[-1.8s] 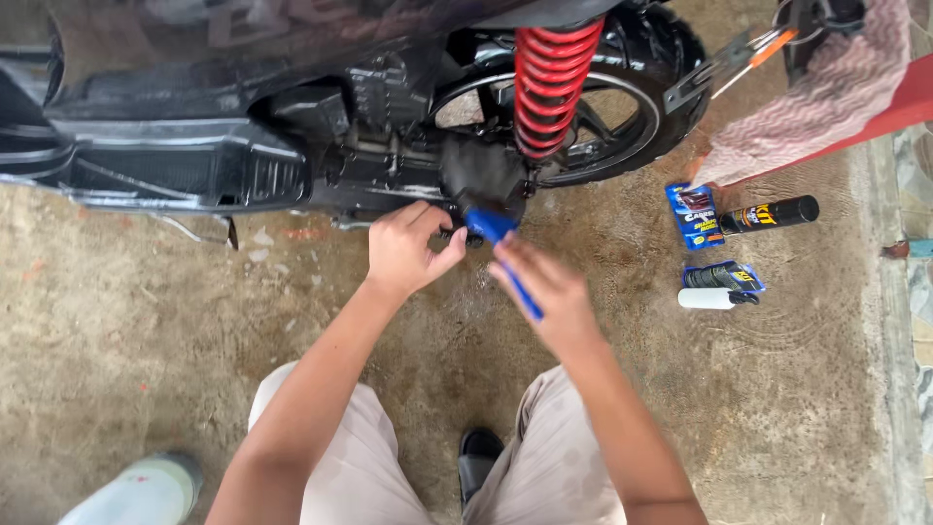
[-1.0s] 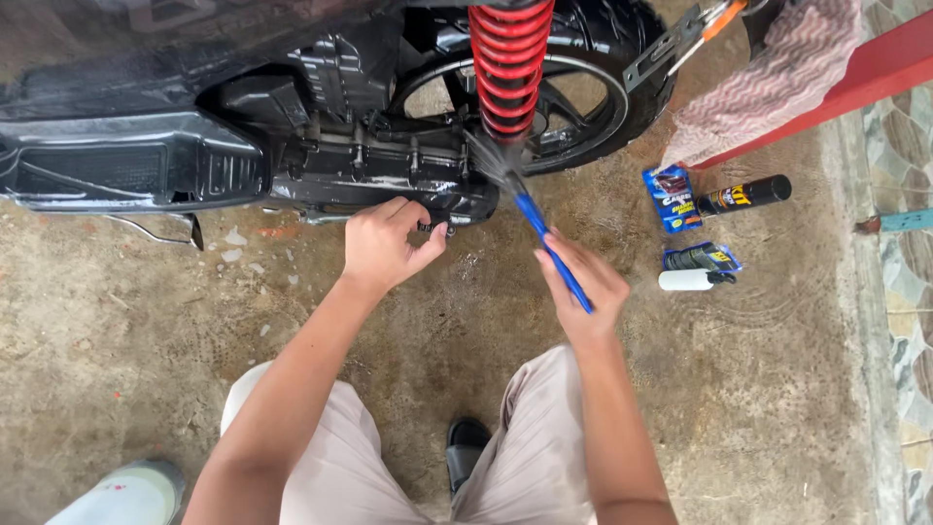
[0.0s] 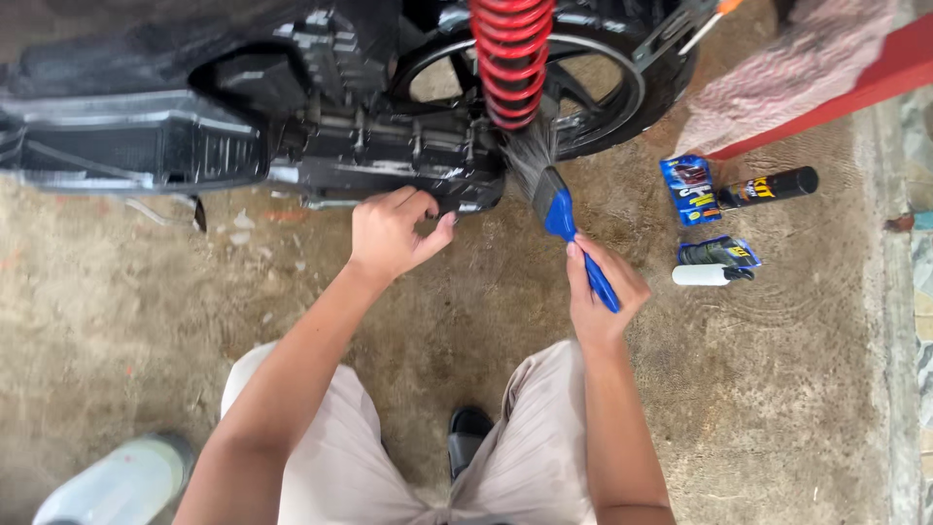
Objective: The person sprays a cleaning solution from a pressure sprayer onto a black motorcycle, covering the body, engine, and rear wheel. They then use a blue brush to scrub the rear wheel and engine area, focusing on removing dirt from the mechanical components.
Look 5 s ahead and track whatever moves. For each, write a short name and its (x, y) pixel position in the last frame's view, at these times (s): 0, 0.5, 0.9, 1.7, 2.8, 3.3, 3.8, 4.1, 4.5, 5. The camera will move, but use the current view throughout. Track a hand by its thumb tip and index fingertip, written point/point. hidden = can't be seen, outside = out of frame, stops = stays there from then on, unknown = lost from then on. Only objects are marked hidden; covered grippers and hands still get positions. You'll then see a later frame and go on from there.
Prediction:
blue-handled paint brush: (561, 219) (472, 221) (423, 190) (379, 178) (540, 207) (459, 193) (538, 191) (559, 191) (546, 191) (551, 196)
left hand: (449, 216)/(427, 218) (404, 189)/(391, 204) (347, 190)/(338, 207) (309, 197)/(307, 211) (415, 219)/(395, 217) (434, 214)/(413, 212) (420, 214)/(399, 212) stops
right hand: (570, 243)/(577, 235) (477, 256)/(480, 247) (447, 215)/(447, 209) (409, 234)/(392, 220) (557, 247)/(553, 235) (482, 243)/(480, 235) (557, 229)/(559, 219) (580, 220)/(584, 207) (563, 222)/(568, 209) (568, 231)/(574, 221)

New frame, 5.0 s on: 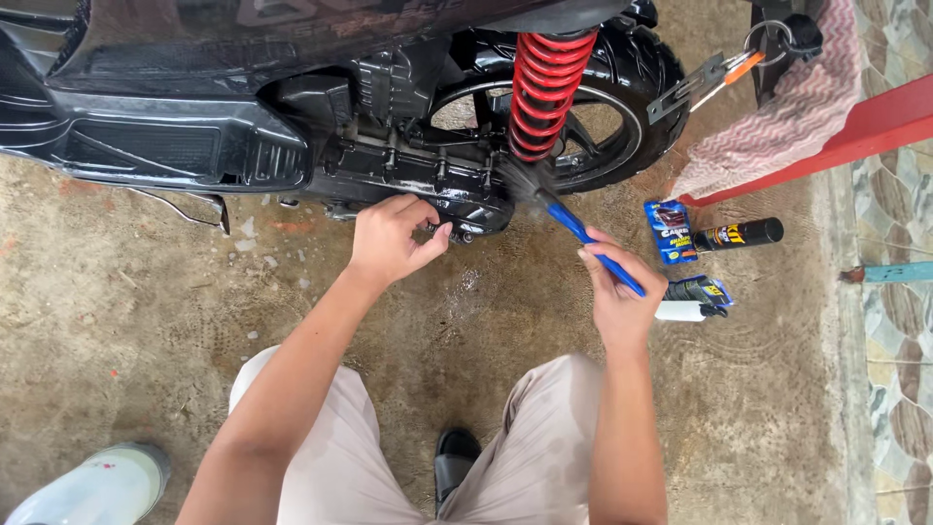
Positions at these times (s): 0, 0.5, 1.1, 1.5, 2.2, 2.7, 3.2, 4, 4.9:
blue-handled paint brush: (569, 220) (543, 226) (557, 242) (575, 231) (551, 185) (454, 226) (459, 227) (426, 223) (407, 240)
left hand: (449, 227)/(430, 225) (452, 227)/(435, 227) (465, 232)/(444, 233) (448, 182)/(434, 195) (471, 257)/(440, 247) (461, 252)/(445, 270) (388, 268)/(378, 282) (342, 226)/(330, 232) (360, 231)/(346, 240)
right hand: (582, 253)/(589, 244) (560, 261)/(565, 253) (574, 268)/(580, 261) (600, 247)/(601, 234) (568, 178)/(570, 163) (473, 214)/(471, 210) (460, 210)/(469, 207) (445, 212)/(459, 206) (403, 228)/(416, 219)

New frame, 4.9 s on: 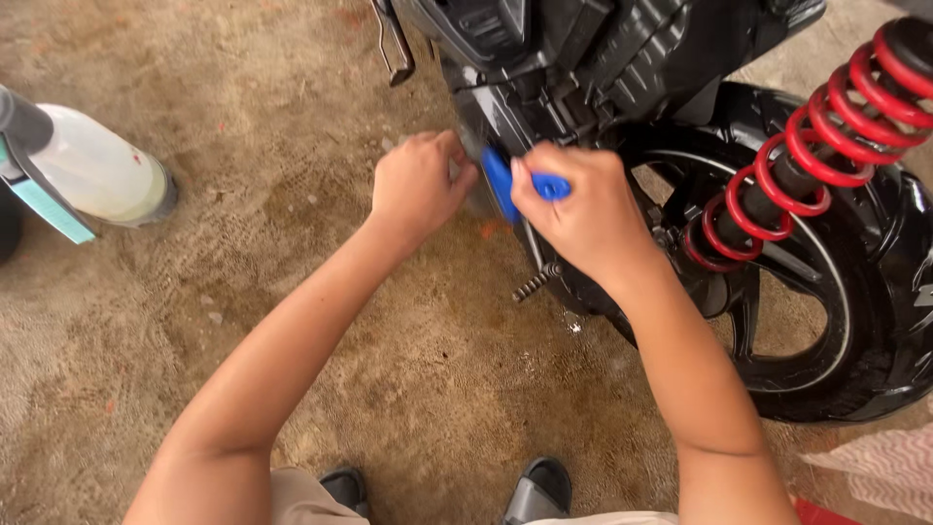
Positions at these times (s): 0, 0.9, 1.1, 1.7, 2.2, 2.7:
blue-handled paint brush: (503, 184) (505, 158) (577, 217) (590, 231) (555, 212) (528, 174)
left hand: (470, 168)/(451, 164) (449, 163)/(435, 164) (447, 166)/(432, 167) (469, 175)/(452, 176) (471, 171)/(455, 175) (471, 181)/(456, 182)
right hand: (513, 165)/(530, 177) (521, 159)/(529, 156) (589, 199)/(595, 194) (613, 212)/(619, 210) (587, 207)/(590, 201) (550, 187)/(556, 182)

